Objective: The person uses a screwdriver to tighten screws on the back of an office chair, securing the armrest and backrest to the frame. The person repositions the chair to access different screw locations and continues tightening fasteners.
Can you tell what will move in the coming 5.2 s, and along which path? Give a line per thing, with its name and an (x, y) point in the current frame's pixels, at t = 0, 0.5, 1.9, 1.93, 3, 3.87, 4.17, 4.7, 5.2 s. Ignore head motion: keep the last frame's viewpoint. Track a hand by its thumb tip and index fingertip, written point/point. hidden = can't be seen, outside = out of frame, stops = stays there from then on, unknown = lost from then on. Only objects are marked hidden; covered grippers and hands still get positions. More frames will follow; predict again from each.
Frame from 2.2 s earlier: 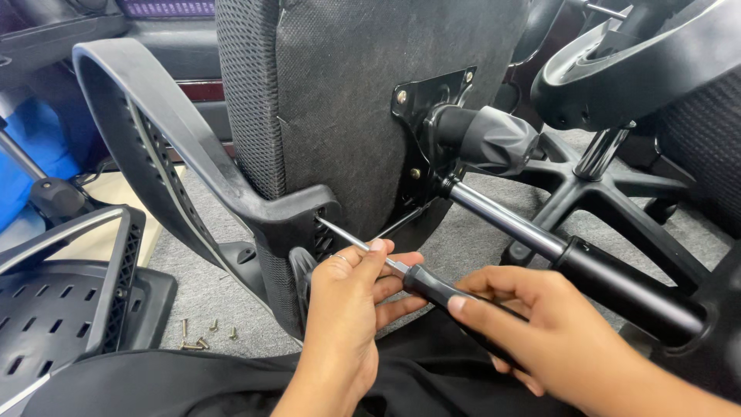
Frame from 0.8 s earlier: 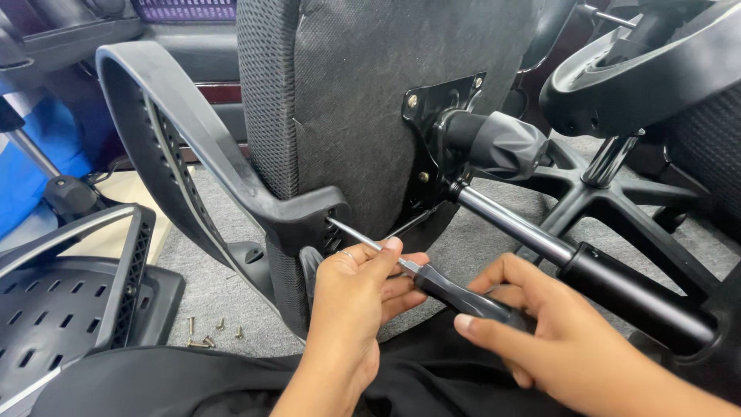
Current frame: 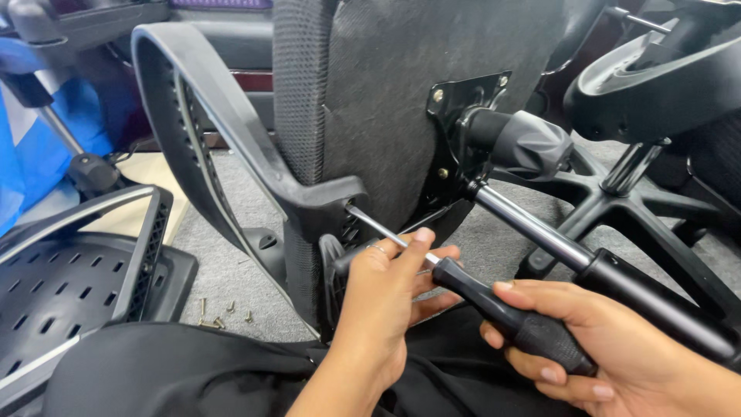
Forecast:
left hand: (420, 233)/(434, 244) (419, 234)/(432, 243) (419, 240)/(434, 251) (419, 240)/(434, 251) (427, 247)/(438, 267) (404, 238)/(424, 249) (404, 238)/(424, 252) (409, 235)/(427, 248) (408, 232)/(424, 245)
right hand: (504, 290)/(499, 342) (483, 319)/(484, 296) (481, 317)/(492, 297) (480, 313)/(489, 297) (502, 289)/(497, 353) (484, 327)/(497, 320) (489, 304)/(488, 335) (489, 333)/(501, 306) (501, 307)/(502, 308)

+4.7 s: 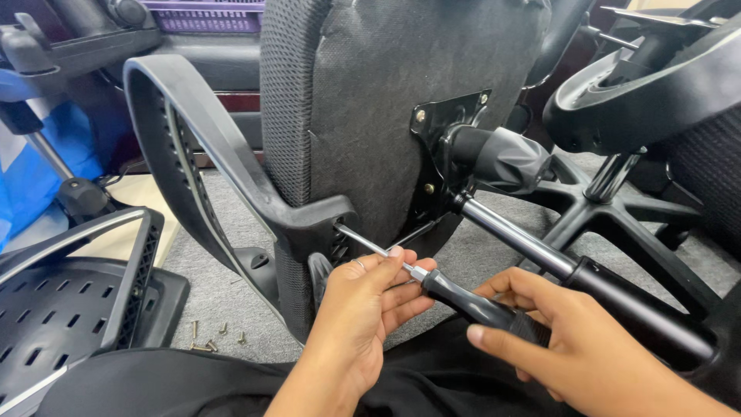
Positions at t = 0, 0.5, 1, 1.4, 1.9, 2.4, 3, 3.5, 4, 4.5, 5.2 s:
left hand: (396, 249)/(414, 261) (394, 246)/(411, 258) (396, 245)/(415, 260) (393, 242)/(411, 257) (397, 248)/(412, 257) (395, 247)/(408, 260) (389, 241)/(407, 261) (385, 241)/(403, 258) (383, 241)/(403, 256) (388, 245)/(406, 253) (384, 239)/(402, 248)
right hand: (475, 342)/(487, 316) (487, 316)/(488, 318) (487, 298)/(479, 349) (469, 345)/(472, 310) (480, 310)/(474, 318) (489, 299)/(484, 344) (488, 301)/(485, 339) (475, 327)/(474, 316) (472, 342)/(473, 327) (476, 306)/(471, 340) (485, 293)/(474, 309)

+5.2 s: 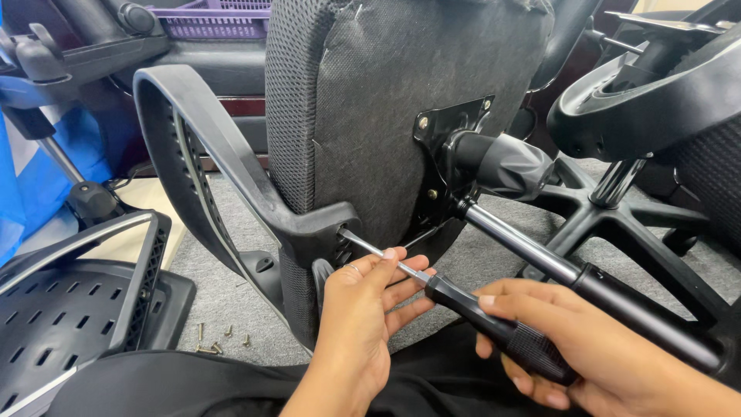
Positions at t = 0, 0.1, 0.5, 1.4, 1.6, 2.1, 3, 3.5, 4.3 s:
right hand: (488, 299)/(477, 315) (482, 308)/(479, 301) (491, 301)/(483, 335) (489, 325)/(493, 294) (484, 328)/(492, 296) (487, 330)/(486, 299) (478, 325)/(487, 307) (479, 322)/(484, 288) (477, 346)/(477, 318)

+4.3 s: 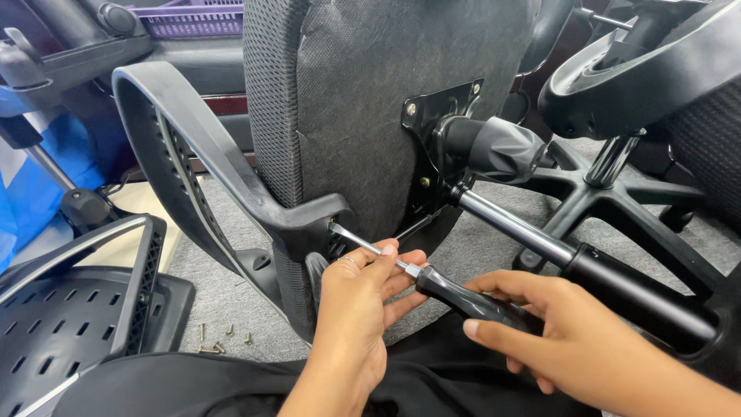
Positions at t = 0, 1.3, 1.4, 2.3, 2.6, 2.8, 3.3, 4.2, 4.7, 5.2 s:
left hand: (385, 239)/(399, 244) (408, 245)/(417, 252) (406, 245)/(415, 250) (400, 256)/(412, 275) (402, 251)/(412, 272) (398, 247)/(412, 264) (399, 245)/(413, 254) (386, 243)/(405, 256) stops
right hand: (469, 332)/(468, 304) (473, 311)/(474, 301) (465, 314)/(465, 291) (463, 334)/(464, 313) (467, 311)/(473, 325) (483, 289)/(477, 343) (468, 315)/(471, 299) (479, 290)/(476, 326) (485, 310)/(484, 327) (477, 338)/(481, 307)

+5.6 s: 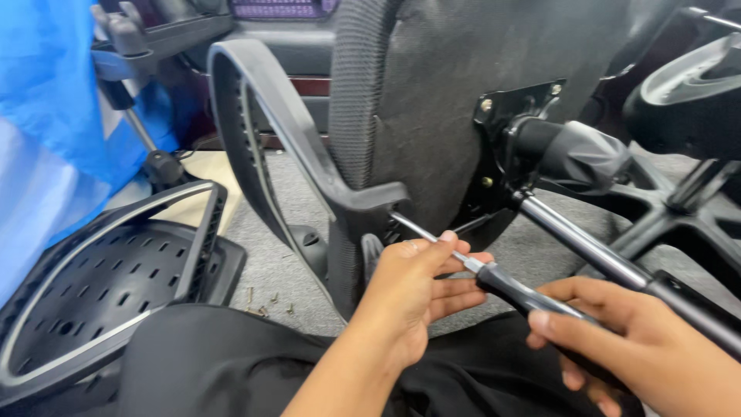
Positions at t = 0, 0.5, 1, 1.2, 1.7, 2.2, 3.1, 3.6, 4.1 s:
left hand: (448, 232)/(466, 250) (448, 230)/(463, 250) (456, 235)/(472, 254) (459, 234)/(474, 260) (455, 236)/(469, 259) (456, 241)/(470, 260) (460, 242)/(478, 265) (469, 250)/(480, 272) (473, 256)/(482, 280)
right hand: (540, 322)/(546, 319) (555, 298)/(541, 337) (538, 341)/(542, 313) (554, 324)/(550, 319) (537, 353)/(539, 327) (525, 352)/(540, 312) (528, 346)/(542, 321) (531, 338)/(538, 317) (546, 311)/(533, 332)

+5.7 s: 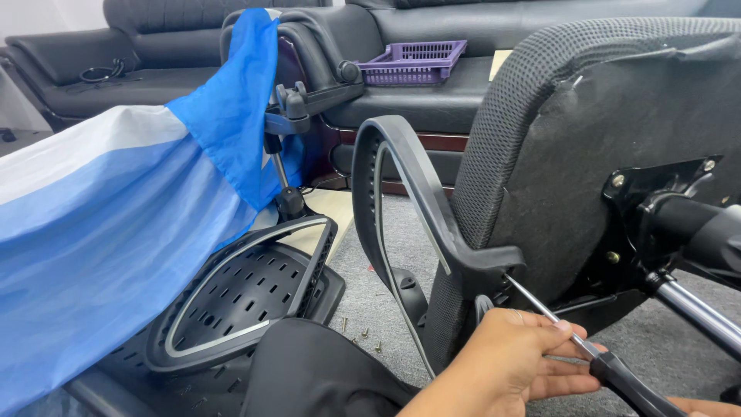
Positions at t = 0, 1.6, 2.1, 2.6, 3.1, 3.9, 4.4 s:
black-handled screwdriver: (619, 376) (624, 378) (634, 376) (643, 379) (636, 376) (630, 381) (628, 372)
left hand: (570, 322)/(579, 338) (561, 310)/(571, 328) (567, 306)/(589, 324) (590, 316)/(613, 337) (585, 311)/(607, 335) (570, 310)/(591, 341) (576, 306)/(591, 341)

